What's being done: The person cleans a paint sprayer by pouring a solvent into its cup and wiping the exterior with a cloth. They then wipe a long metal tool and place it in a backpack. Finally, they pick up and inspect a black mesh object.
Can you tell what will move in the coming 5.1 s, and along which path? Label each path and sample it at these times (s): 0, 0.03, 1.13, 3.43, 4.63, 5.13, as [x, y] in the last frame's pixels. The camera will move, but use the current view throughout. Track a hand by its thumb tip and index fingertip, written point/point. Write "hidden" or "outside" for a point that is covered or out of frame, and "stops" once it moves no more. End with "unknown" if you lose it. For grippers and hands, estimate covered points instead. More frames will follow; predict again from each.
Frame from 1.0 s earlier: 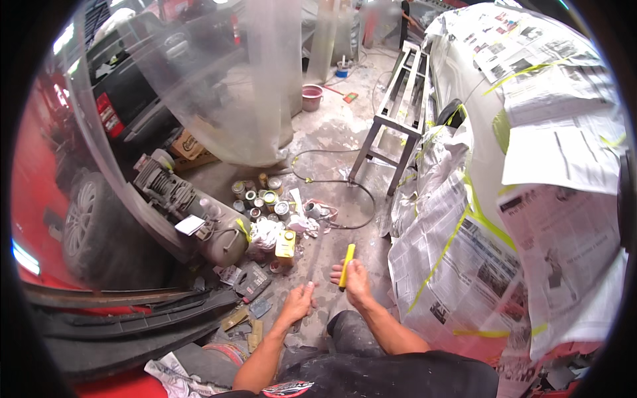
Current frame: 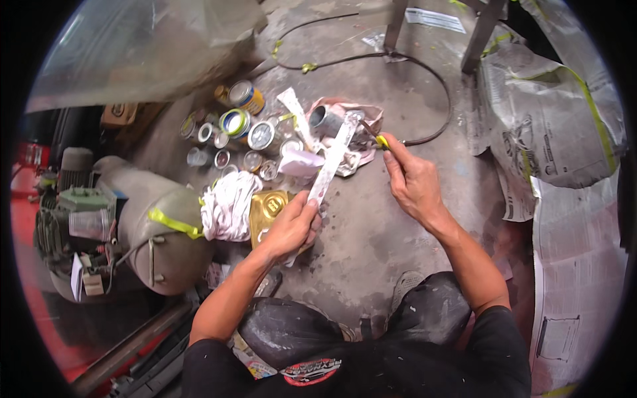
long flat paint-stained metal stick: [327, 171] [329, 170] [268, 218] [153, 318] [153, 318] hidden
yellow utility knife: [384, 143] [390, 145] [280, 220] [168, 319] [168, 319] hidden
left hand: [315, 200]/[321, 208] [317, 201]/[323, 208] [262, 244]/[249, 231] outside unknown
right hand: [389, 157]/[386, 138] [392, 160]/[388, 139] [301, 227]/[281, 215] unknown

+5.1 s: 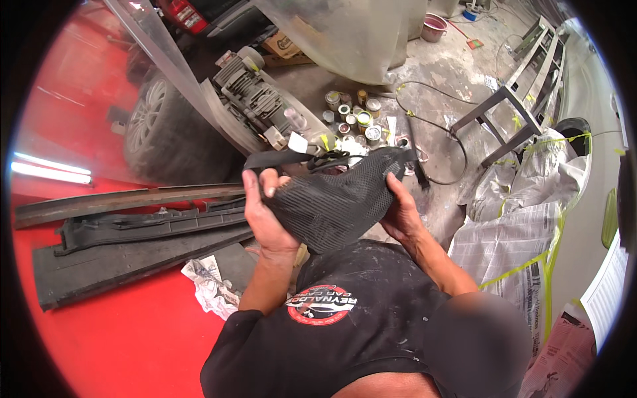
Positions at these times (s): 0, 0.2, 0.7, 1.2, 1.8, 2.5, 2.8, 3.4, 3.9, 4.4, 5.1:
black mesh pouch: [336, 204] [347, 208] [340, 218] [330, 205] [308, 184] [319, 198] [323, 200] [344, 197] [361, 204] [325, 180] [317, 177]
left hand: [249, 171]/[270, 199] [248, 191]/[296, 185] [309, 231]/[347, 214] [303, 207]/[334, 190] [295, 200]/[310, 173] [286, 193]/[310, 172] [290, 202]/[310, 175] [343, 204]/[347, 179] [370, 220]/[363, 187] [292, 167]/[321, 152] [287, 175]/[304, 159]
right hand: [391, 173]/[372, 169] [389, 182]/[401, 163] [385, 184]/[375, 190] [362, 228]/[363, 191] [355, 210]/[354, 183] [381, 193]/[370, 198] [360, 213]/[356, 213] [373, 186]/[367, 183] [379, 195]/[376, 192] [401, 195]/[402, 185] [370, 216]/[379, 185]

